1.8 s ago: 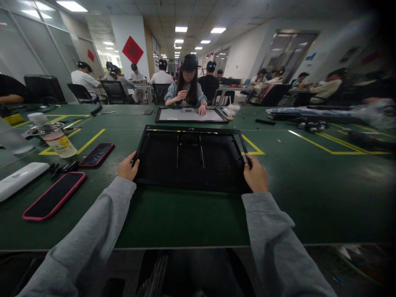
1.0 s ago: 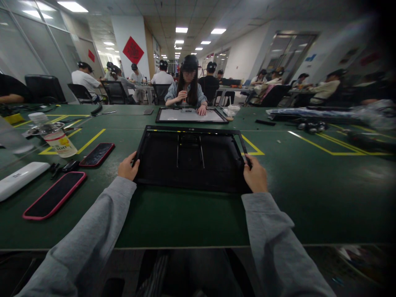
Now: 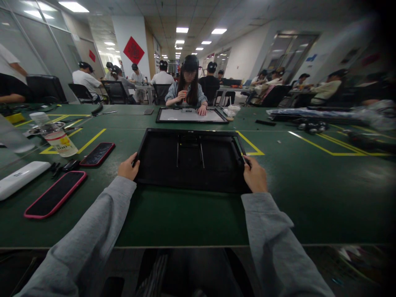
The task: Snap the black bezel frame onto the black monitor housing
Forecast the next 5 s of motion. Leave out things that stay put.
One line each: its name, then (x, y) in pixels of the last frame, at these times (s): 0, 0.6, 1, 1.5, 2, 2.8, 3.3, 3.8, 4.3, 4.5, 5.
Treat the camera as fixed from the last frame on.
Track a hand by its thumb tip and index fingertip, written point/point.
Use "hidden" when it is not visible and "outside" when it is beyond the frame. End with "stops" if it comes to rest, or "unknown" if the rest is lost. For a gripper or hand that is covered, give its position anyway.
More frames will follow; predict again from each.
black bezel frame: (191, 158) (196, 146) (195, 147) (194, 152) (192, 155) (191, 159) stops
left hand: (139, 161)/(137, 153) (133, 155)/(126, 143) (133, 155)/(127, 144) (137, 157)/(134, 147) (138, 159)/(135, 150) stops

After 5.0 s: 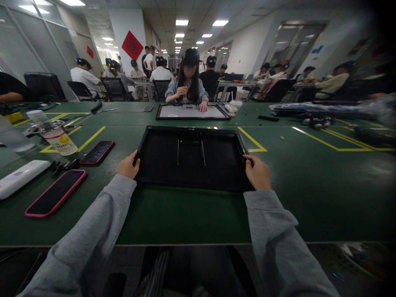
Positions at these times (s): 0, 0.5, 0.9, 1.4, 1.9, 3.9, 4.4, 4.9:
black bezel frame: (192, 156) (192, 156) (192, 156) (193, 151) (194, 148) (226, 149) (197, 153) (189, 148)
black monitor housing: (192, 157) (192, 157) (192, 157) (192, 157) (192, 157) (225, 150) (196, 154) (189, 148)
left hand: (139, 159)/(137, 151) (139, 160)/(137, 151) (140, 160)/(137, 150) (137, 157)/(134, 146) (137, 155)/(133, 144) (180, 150)/(176, 144) (149, 152)/(147, 149) (142, 148)/(140, 145)
right hand: (248, 161)/(244, 156) (248, 161)/(243, 156) (248, 161)/(242, 156) (250, 160)/(253, 149) (255, 157)/(258, 147) (254, 162)/(260, 155) (248, 164)/(252, 155) (234, 157)/(236, 147)

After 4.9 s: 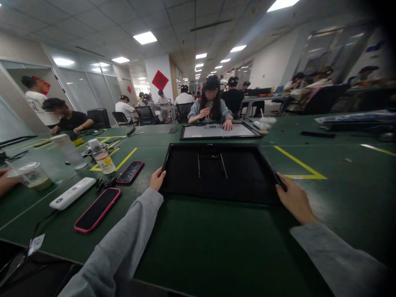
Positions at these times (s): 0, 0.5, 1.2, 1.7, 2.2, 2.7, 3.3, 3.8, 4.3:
black bezel frame: (218, 172) (214, 170) (217, 153) (213, 171) (214, 171) (216, 172) (245, 177) (260, 182) (261, 180)
black monitor housing: (218, 172) (213, 171) (213, 171) (213, 171) (213, 171) (216, 173) (245, 177) (260, 182) (261, 182)
left hand: (169, 171)/(167, 167) (167, 177)/(163, 167) (163, 171)/(158, 159) (167, 176)/(165, 168) (167, 174)/(163, 170) (172, 175)/(169, 172) (195, 185)/(192, 177) (190, 180)/(190, 175) (188, 182)/(191, 176)
right hand: (279, 185)/(279, 174) (279, 183)/(279, 172) (295, 175)/(301, 158) (280, 181)/(279, 171) (278, 181)/(276, 171) (283, 184)/(279, 171) (328, 192)/(324, 177) (294, 179)/(286, 172) (196, 182)/(202, 167)

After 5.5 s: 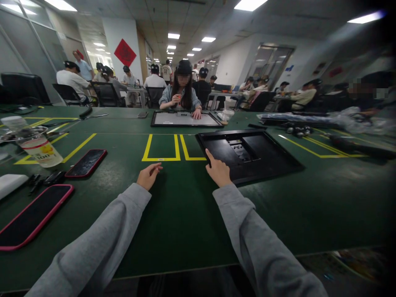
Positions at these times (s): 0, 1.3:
black bezel frame: (246, 155) (200, 166)
black monitor housing: (246, 156) (200, 167)
left hand: (158, 168)/(161, 163) (142, 158)/(144, 157)
right hand: (210, 165)/(210, 148) (140, 178)/(143, 159)

